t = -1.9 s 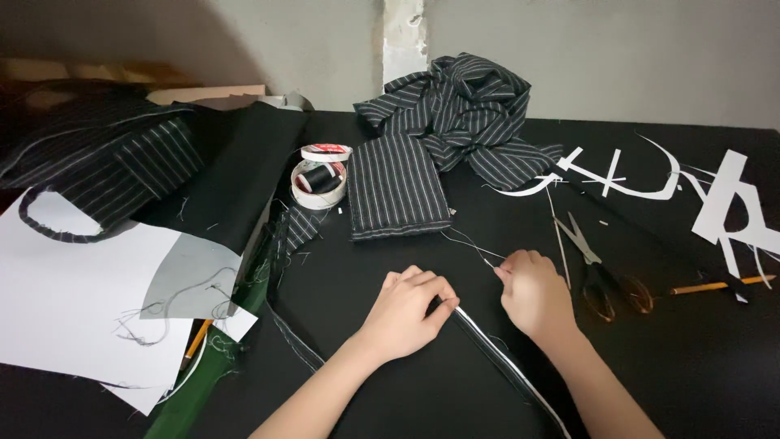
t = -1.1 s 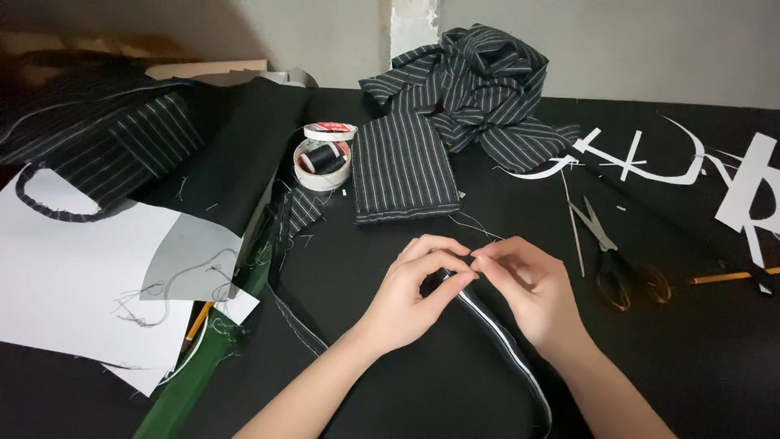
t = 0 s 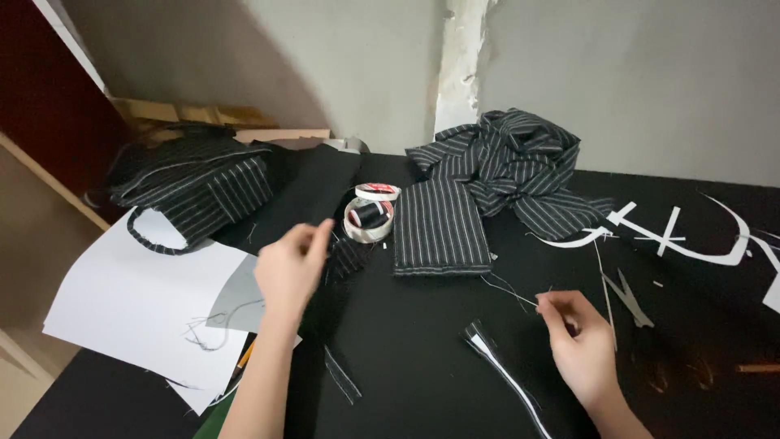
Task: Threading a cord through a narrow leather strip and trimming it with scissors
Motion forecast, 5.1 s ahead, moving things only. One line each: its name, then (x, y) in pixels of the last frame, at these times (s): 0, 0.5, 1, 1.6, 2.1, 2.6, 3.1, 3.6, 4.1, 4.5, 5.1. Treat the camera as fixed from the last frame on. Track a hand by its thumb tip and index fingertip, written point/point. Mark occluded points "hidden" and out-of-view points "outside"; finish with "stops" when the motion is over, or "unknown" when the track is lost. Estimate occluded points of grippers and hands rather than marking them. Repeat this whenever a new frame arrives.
sewing needle: (545, 294) (547, 294) (543, 297) (542, 296) (521, 323) (529, 344) (518, 341) (529, 313) (530, 312) (524, 319) (524, 319)
length of black thread: hidden hidden hidden (401, 201) (515, 317) (501, 324) (499, 320) (495, 321) (509, 339) (512, 344) (507, 339)
left hand: (329, 228)/(325, 240) (387, 217)/(370, 238) (373, 226)/(386, 226) (398, 204)/(407, 191) (503, 320)/(513, 311) (483, 324)/(494, 307) (469, 327)/(494, 304) (480, 325)/(495, 311) (504, 347)/(506, 339) (503, 347)/(509, 343) (501, 340)/(504, 340)
right hand: (544, 304)/(539, 302) (546, 299)/(541, 302) (543, 300)/(536, 303) (541, 300)/(536, 304) (541, 317)/(521, 322) (529, 332)/(515, 341) (519, 335)/(507, 336) (538, 319)/(527, 326) (534, 323)/(526, 322) (527, 328)/(516, 325) (527, 329)/(517, 331)

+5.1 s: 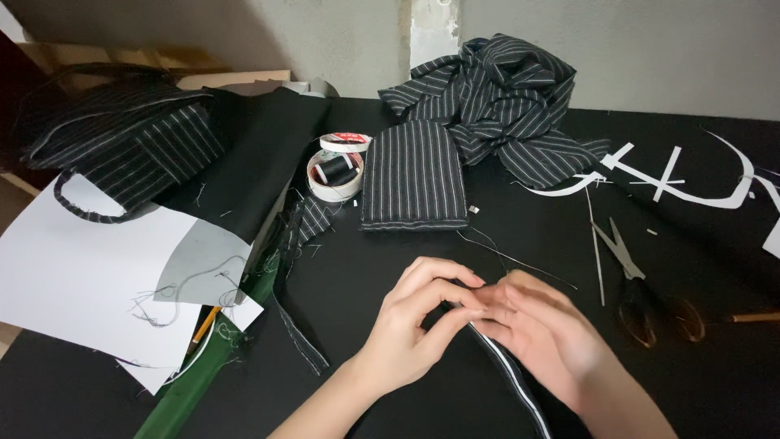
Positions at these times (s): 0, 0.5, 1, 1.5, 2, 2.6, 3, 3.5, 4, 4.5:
sewing needle: (506, 279) (493, 305) (509, 314) (496, 312) stops
right hand: (509, 290)/(499, 292) (497, 327)/(492, 321) (525, 301)/(507, 301) (512, 319)/(519, 327) (512, 322)/(522, 329) (514, 321)/(524, 330) (514, 321)/(518, 330) stops

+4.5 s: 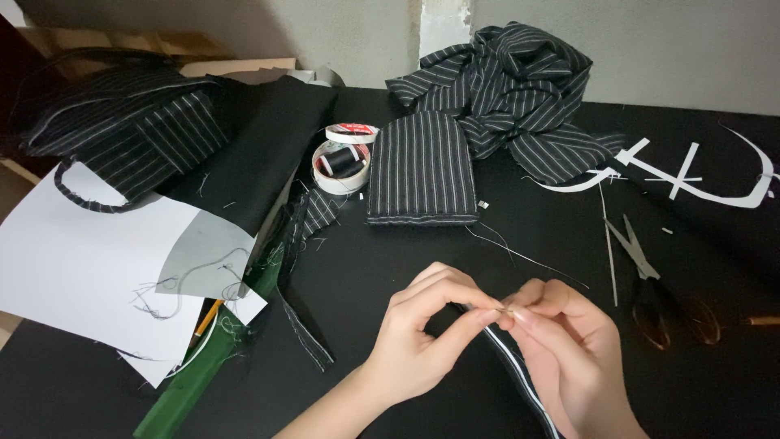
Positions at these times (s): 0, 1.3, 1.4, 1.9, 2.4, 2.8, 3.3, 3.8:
sewing needle: (505, 311) (505, 310) (505, 310) (505, 310) (505, 310) (504, 310) (503, 310) (538, 294)
length of black thread: (498, 311) (497, 310) (498, 310) (499, 310) (499, 312) (497, 307) (492, 302) (453, 260)
left hand: (495, 315)/(497, 310) (493, 315)/(495, 305) (493, 315)/(496, 305) (495, 316)/(495, 305) (497, 316)/(494, 309) (495, 317)/(488, 299) (488, 308)/(485, 297) (407, 243)/(402, 236)
right hand: (520, 317)/(532, 329) (520, 317)/(528, 326) (520, 318)/(530, 327) (522, 317)/(529, 325) (521, 315)/(529, 329) (520, 315)/(530, 330) (515, 323)/(523, 328) (518, 291)/(514, 301)

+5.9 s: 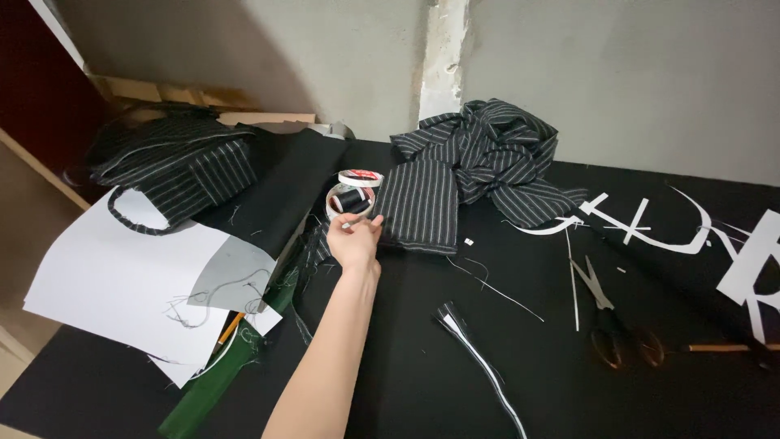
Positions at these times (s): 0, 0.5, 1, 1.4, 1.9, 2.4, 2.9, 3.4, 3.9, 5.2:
orange-handled scissors: (607, 309) (607, 309) (607, 309) (607, 309) (628, 313) (575, 223) (390, 226) (499, 240) (554, 267) (554, 267)
sewing needle: hidden hidden hidden hidden hidden hidden hidden hidden (442, 295) (487, 308)
length of black thread: (363, 227) (367, 226) (360, 237) (363, 244) (363, 240) (361, 236) (359, 239) (364, 242) (447, 290) (487, 314)
left hand: (365, 224)/(355, 219) (367, 221)/(356, 215) (365, 237)/(355, 241) (368, 249)/(360, 255) (363, 250)/(359, 252) (361, 250)/(359, 255) (360, 251)/(358, 255) (365, 246)/(361, 254) (446, 279)/(431, 298) (476, 311)/(461, 300)

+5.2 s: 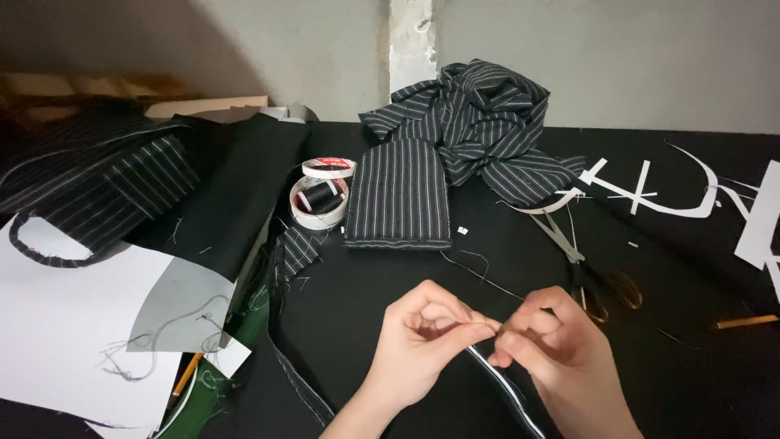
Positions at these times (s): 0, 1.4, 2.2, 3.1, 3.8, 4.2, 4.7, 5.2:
sewing needle: (500, 329) (495, 328) (495, 331) (494, 364) (493, 338) (495, 343) (479, 340) (478, 340)
length of black thread: (497, 332) (493, 332) (494, 333) (494, 361) (495, 334) (497, 333) (486, 339) (484, 341)
left hand: (486, 333)/(465, 322) (487, 337)/(469, 335) (489, 338)/(473, 334) (494, 378)/(464, 341) (492, 348)/(494, 354) (490, 344)/(499, 354) (482, 344)/(481, 354) (477, 339)/(474, 353)
right hand: (502, 338)/(518, 325) (494, 336)/(505, 329) (495, 341)/(496, 331) (490, 358)/(496, 377) (501, 332)/(497, 345) (506, 326)/(501, 336) (522, 330)/(504, 307) (491, 342)/(488, 354)

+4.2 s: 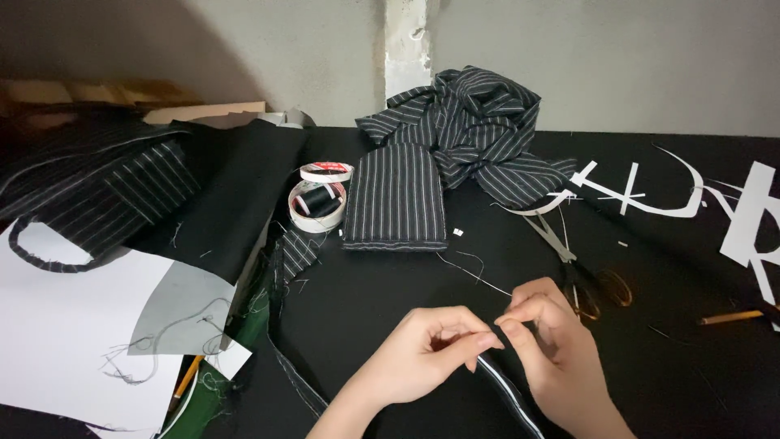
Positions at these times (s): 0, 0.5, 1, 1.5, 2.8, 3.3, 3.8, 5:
sewing needle: (495, 338) (480, 336) (479, 336) (475, 324) (467, 332) (449, 320) (438, 305) (463, 325)
length of black thread: (497, 329) (487, 334) (484, 337) (477, 317) (472, 336) (472, 324) (466, 310) (470, 328)
left hand: (490, 339)/(499, 348) (482, 339)/(482, 349) (477, 335)/(475, 348) (471, 323)/(480, 336) (467, 334)/(469, 347) (448, 321)/(453, 332) (433, 305)/(443, 319) (457, 327)/(460, 339)
right hand: (505, 322)/(501, 332) (521, 325)/(504, 304) (491, 338)/(488, 350) (492, 315)/(479, 309) (474, 351)/(503, 354) (490, 332)/(512, 328) (496, 319)/(495, 311) (476, 332)/(481, 347)

